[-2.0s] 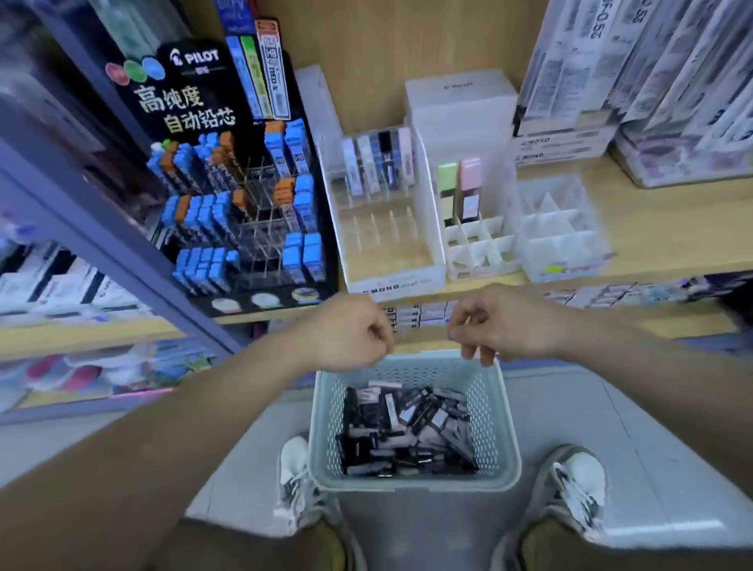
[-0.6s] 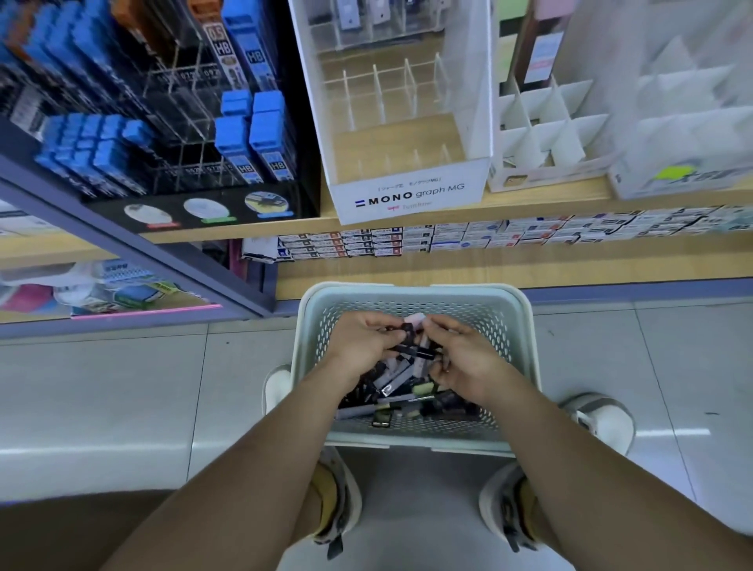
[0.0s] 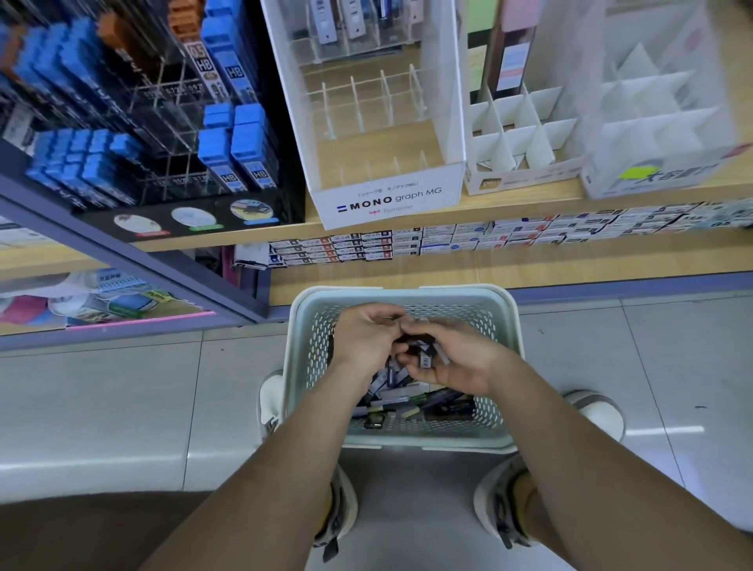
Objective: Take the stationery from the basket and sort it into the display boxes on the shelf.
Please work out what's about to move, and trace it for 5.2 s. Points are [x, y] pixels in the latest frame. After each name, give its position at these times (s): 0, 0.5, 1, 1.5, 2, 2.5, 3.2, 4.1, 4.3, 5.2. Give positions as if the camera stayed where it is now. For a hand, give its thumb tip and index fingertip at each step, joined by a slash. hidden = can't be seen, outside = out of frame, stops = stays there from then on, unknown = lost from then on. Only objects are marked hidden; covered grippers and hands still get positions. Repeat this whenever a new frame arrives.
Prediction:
bunch of pencil lead cases: [420, 348] [433, 335] [436, 270] outside outside outside outside outside outside outside
white pencil lead case: hidden hidden [373, 280] outside outside outside outside hidden hidden outside
left hand: [409, 322]/[409, 314] [418, 320]/[415, 303] [344, 259]/[344, 239] outside outside outside outside outside outside outside
right hand: [398, 326]/[393, 334] [415, 351]/[413, 354] [352, 267]/[384, 286] outside outside outside outside outside outside outside

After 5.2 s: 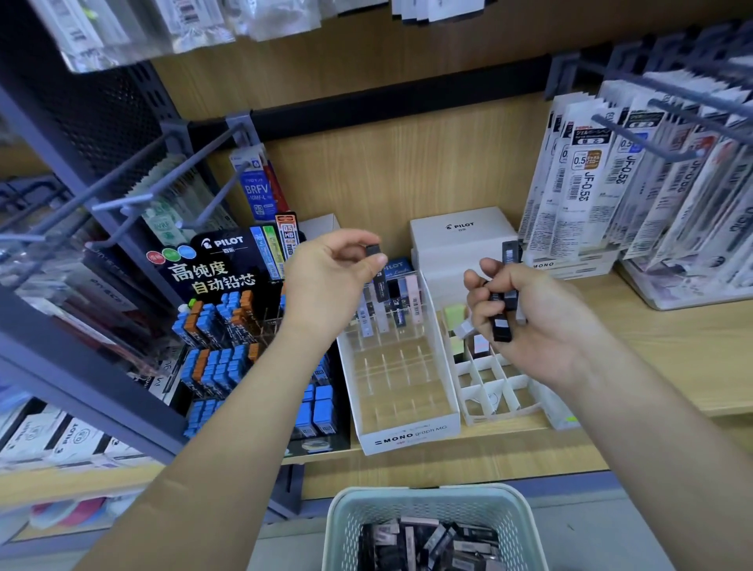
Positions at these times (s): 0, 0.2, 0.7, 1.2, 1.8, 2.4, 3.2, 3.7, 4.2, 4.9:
bunch of pencil lead cases: [506, 294] [501, 294] [495, 295] [490, 294] [483, 277] [462, 292] [486, 295] [480, 301] [489, 308] [482, 292]
black pencil lead case: [378, 273] [394, 287] [401, 314] [402, 314] [402, 314] [402, 314] [402, 314] hidden hidden hidden
black pencil lead case: hidden hidden [485, 312] [475, 309] [441, 287] [423, 291] [394, 290] [401, 306] [404, 316] [404, 316]
black pencil lead case: hidden hidden hidden hidden [477, 264] [458, 289] [487, 285] [465, 291] [448, 286] [433, 307]
left hand: [384, 256]/[383, 237] [400, 269]/[399, 254] [404, 291]/[406, 284] [421, 267]/[419, 285] [415, 277]/[425, 265] [404, 260]/[403, 258] [398, 263]/[393, 261] [411, 278]/[399, 282] [406, 254]/[407, 262] [446, 271]/[456, 268]
right hand: [481, 296]/[477, 272] [478, 293]/[467, 266] [468, 287]/[460, 263] [469, 275]/[467, 254] [451, 269]/[448, 291] [430, 294]/[420, 317] [467, 287]/[449, 283] [447, 286]/[434, 297] [444, 309]/[427, 309] [429, 297]/[430, 315]

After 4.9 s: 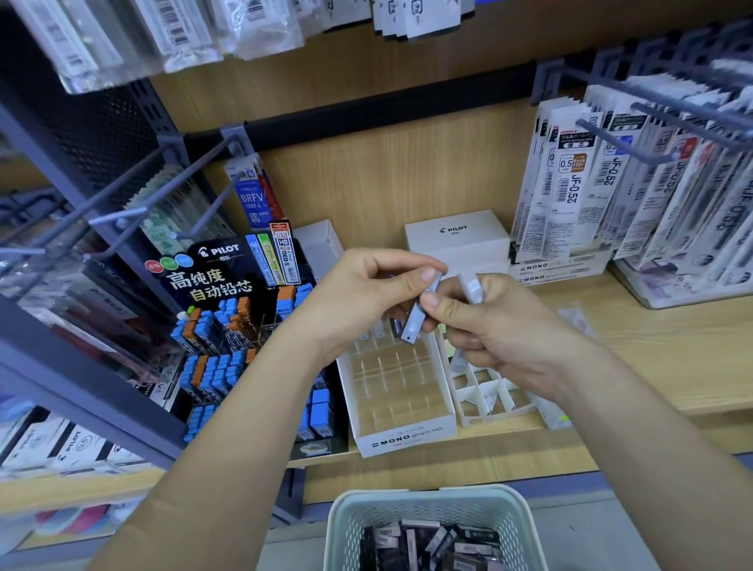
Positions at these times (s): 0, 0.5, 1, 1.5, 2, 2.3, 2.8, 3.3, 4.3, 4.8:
bunch of pencil lead cases: [471, 294] [469, 299] [493, 311] [484, 310] hidden hidden hidden hidden hidden hidden
black pencil lead case: [420, 310] [414, 288] [384, 297] [393, 312] stops
white pencil lead case: hidden hidden [475, 326] [456, 319] [426, 299] [386, 287] [367, 307] [374, 319] [376, 331] hidden
white pencil lead case: hidden hidden [503, 297] [502, 300] [481, 302] [454, 296] [435, 296] [454, 299] [411, 298] [368, 282]
left hand: [435, 274]/[446, 271] [407, 260]/[415, 258] [378, 274]/[382, 264] [390, 296]/[403, 276] [410, 296]/[418, 294] [365, 266]/[376, 261] [363, 279]/[362, 270] [377, 295]/[375, 282] [402, 288]/[405, 285] [370, 283]/[365, 253]
right hand: [419, 300]/[420, 318] [406, 312]/[422, 304] [466, 316]/[455, 283] [452, 287]/[443, 268] [435, 289]/[419, 274] [408, 296]/[415, 303] [433, 299]/[441, 295] [446, 306]/[442, 286] [418, 305]/[417, 290] [435, 295]/[432, 282]

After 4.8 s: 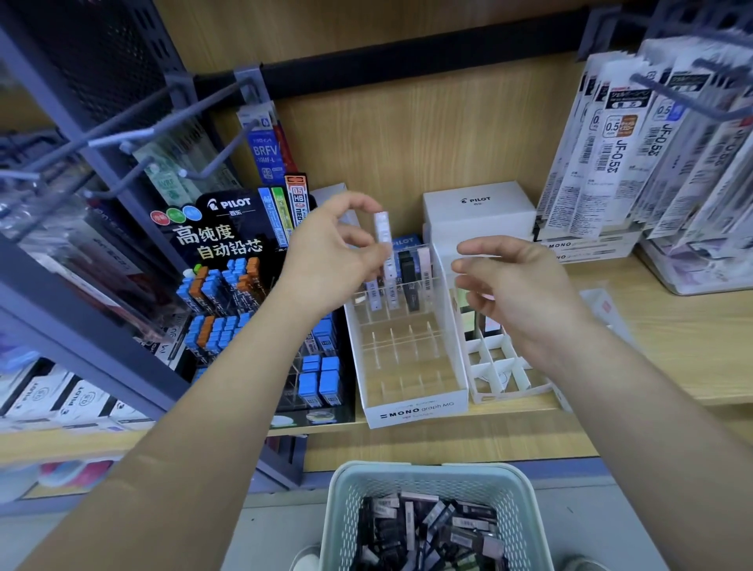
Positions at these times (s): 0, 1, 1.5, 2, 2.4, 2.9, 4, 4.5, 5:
pale green plastic basket: [434, 525] [434, 525] [434, 525] [434, 525] [434, 525] [434, 525] [434, 525] [434, 525] [447, 544]
white pencil lead case: [386, 247] [389, 279] [390, 290] [389, 282] stops
black pencil lead case: hidden hidden hidden hidden hidden hidden [440, 555] [452, 535] [443, 518]
green-capped lead case: hidden hidden hidden hidden hidden hidden [439, 564] outside outside
slim black lead case: hidden hidden hidden hidden hidden hidden [418, 454] [367, 452] [367, 452]
left hand: [390, 247]/[386, 213] [392, 256]/[386, 254] [394, 269]/[387, 257] [356, 401]/[377, 407] [365, 548]/[379, 541] outside/[406, 531] [421, 528]/[432, 533] [405, 517]/[407, 525] outside/[325, 518]
right hand: [458, 263]/[456, 249] [454, 293]/[444, 275] [453, 298]/[439, 278] [474, 460]/[463, 461] [464, 540]/[460, 525] outside/[430, 540] [436, 514]/[427, 513] [435, 514]/[434, 520] [430, 502]/[426, 505]

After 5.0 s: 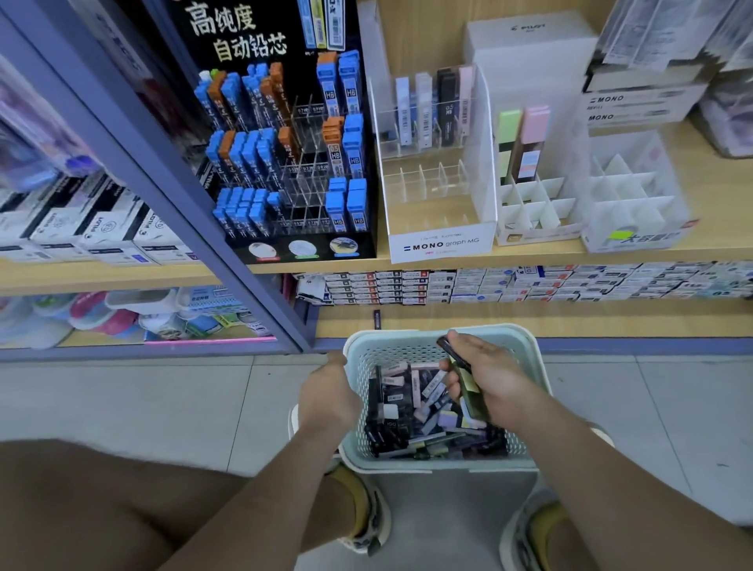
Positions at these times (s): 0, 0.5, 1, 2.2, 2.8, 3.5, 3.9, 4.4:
black pencil lead case: [453, 352] [437, 357] [420, 323] [443, 51] [451, 63] [454, 136] [449, 155] [453, 151]
pink-capped lead case: hidden hidden hidden [541, 150] [532, 122] [518, 120] [517, 121] [499, 88]
green-capped lead case: [472, 392] [469, 406] [465, 355] [572, 136] [579, 123] [576, 128] [576, 131] [588, 127]
left hand: [336, 395]/[340, 356] [430, 347]/[434, 346] [431, 348]/[426, 292] [431, 12]/outside [454, 18]/[462, 8] [462, 106]/[465, 96] [455, 120]/[443, 129] [480, 75]/[485, 114]
right hand: [443, 337]/[437, 343] [424, 323]/[425, 343] [424, 323]/[430, 288] [531, 117]/[515, 82] [519, 96]/[522, 60] [516, 90]/[525, 67] [521, 83]/[530, 67] [535, 64]/[545, 56]

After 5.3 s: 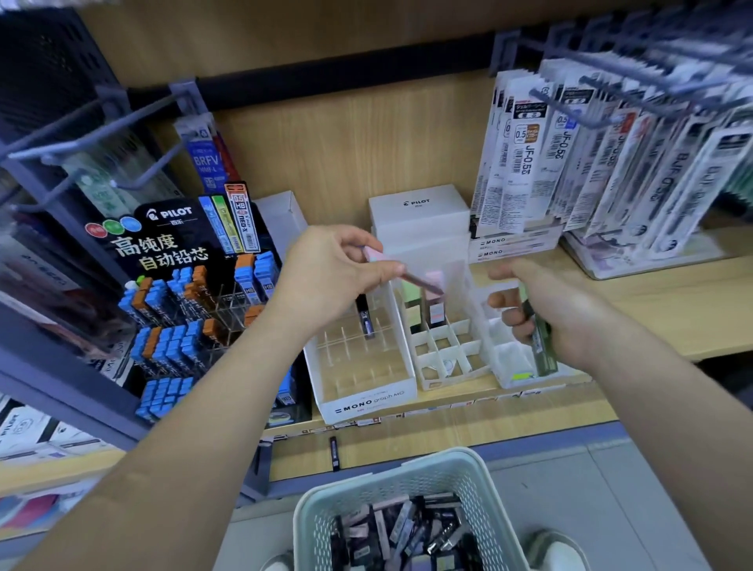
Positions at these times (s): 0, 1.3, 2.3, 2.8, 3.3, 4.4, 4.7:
pale green plastic basket: [406, 520] [406, 520] [406, 520] [406, 520] [406, 520] [447, 570] [450, 565]
pink-capped lead case: [402, 272] [437, 301] stops
green-capped lead case: [537, 330] [504, 322] [413, 295] [415, 304] stops
left hand: [406, 265]/[385, 253] [442, 268]/[429, 277] [412, 269]/[411, 259] [415, 280]/[411, 272] [360, 443]/[367, 448] [341, 457]/[327, 471] [337, 463]/[331, 476]
right hand: [496, 271]/[489, 280] [497, 294]/[488, 282] [486, 335]/[470, 322] [504, 336]/[487, 320] [415, 399]/[422, 405] [417, 514]/[417, 490] [433, 502]/[431, 487]

